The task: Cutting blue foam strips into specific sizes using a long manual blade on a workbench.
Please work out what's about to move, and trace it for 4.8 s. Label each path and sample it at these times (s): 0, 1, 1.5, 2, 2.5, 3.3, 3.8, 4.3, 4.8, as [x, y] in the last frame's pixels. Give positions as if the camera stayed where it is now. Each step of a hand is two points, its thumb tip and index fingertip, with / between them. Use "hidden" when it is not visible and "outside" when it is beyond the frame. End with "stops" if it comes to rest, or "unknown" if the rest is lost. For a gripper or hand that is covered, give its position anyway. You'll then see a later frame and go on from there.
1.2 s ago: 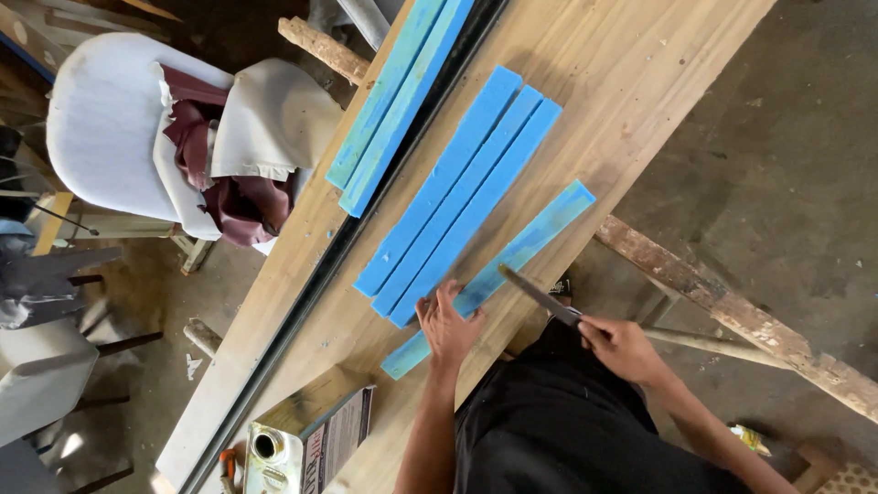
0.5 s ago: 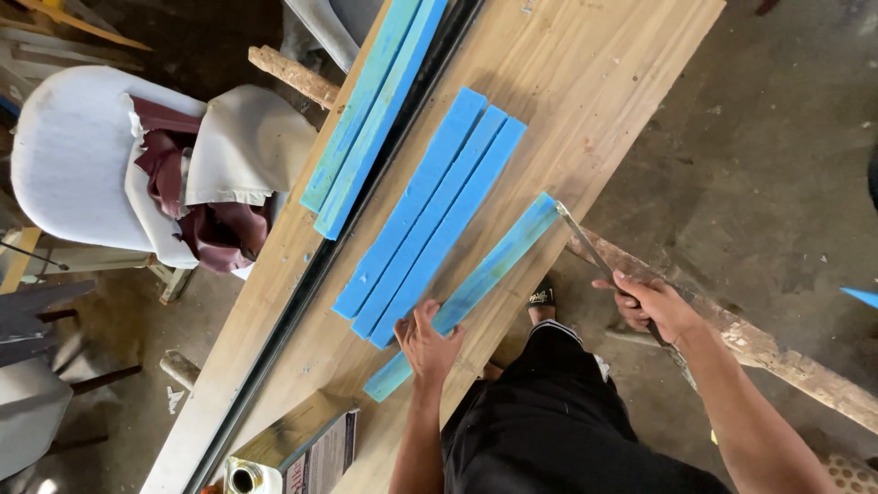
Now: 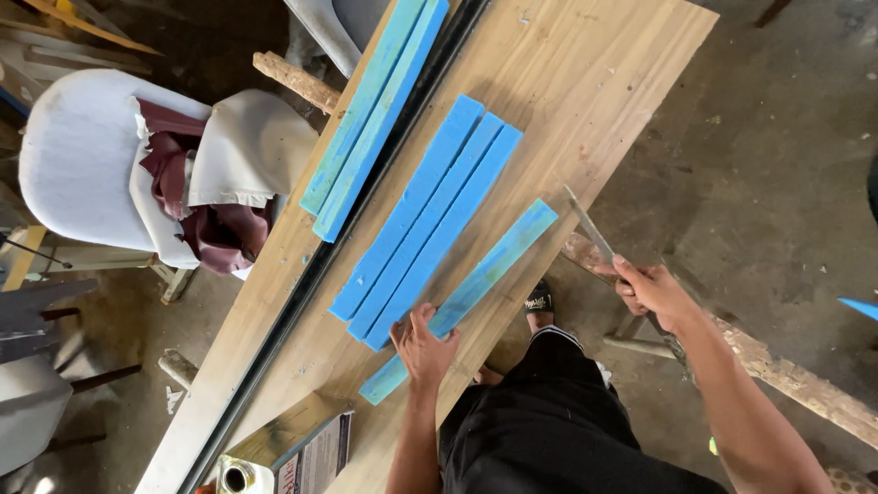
long metal blade: [624, 274] [629, 277] [629, 262] [629, 250] [640, 256] [658, 265] [645, 265] [627, 283] [620, 271]
green-stained blue foam strip: [464, 298] [462, 300] [461, 297] [460, 307] [457, 244] [400, 124] [410, 150] [407, 161] [407, 161]
left hand: [450, 334]/[430, 307] [448, 334]/[427, 308] [451, 329]/[423, 312] [455, 335]/[430, 313] [429, 294]/[406, 268] [393, 163]/[366, 146] [409, 176]/[387, 158] [448, 245]/[414, 227] [451, 278]/[434, 261]
right hand: [611, 262]/[600, 276] [621, 256]/[607, 288] [561, 322]/[596, 344] [628, 266]/[637, 277] [631, 301]/[642, 321] [666, 280]/[652, 291] [649, 274]/[640, 282] [636, 301]/[635, 298] unknown

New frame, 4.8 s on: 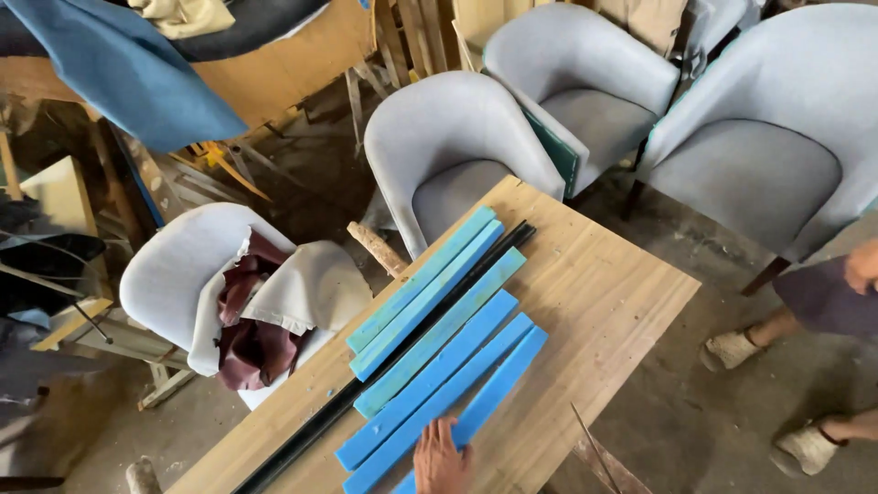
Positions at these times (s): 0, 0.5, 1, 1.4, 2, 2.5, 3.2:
long metal blade: [636, 485] [628, 461] [627, 469] outside outside outside outside
blue foam strip: [477, 414] [498, 447] [515, 442] [507, 444] [508, 459] stops
blue foam strip: [439, 403] [439, 403] [439, 403] [439, 403] [464, 395] [452, 431] [453, 449]
blue foam strip: [427, 381] [427, 381] [427, 381] [427, 381] [445, 380] [438, 408] [436, 426]
left hand: [467, 449]/[456, 426] [481, 492]/[450, 443] outside outside [447, 434]/[423, 397] [426, 466]/[405, 441] outside

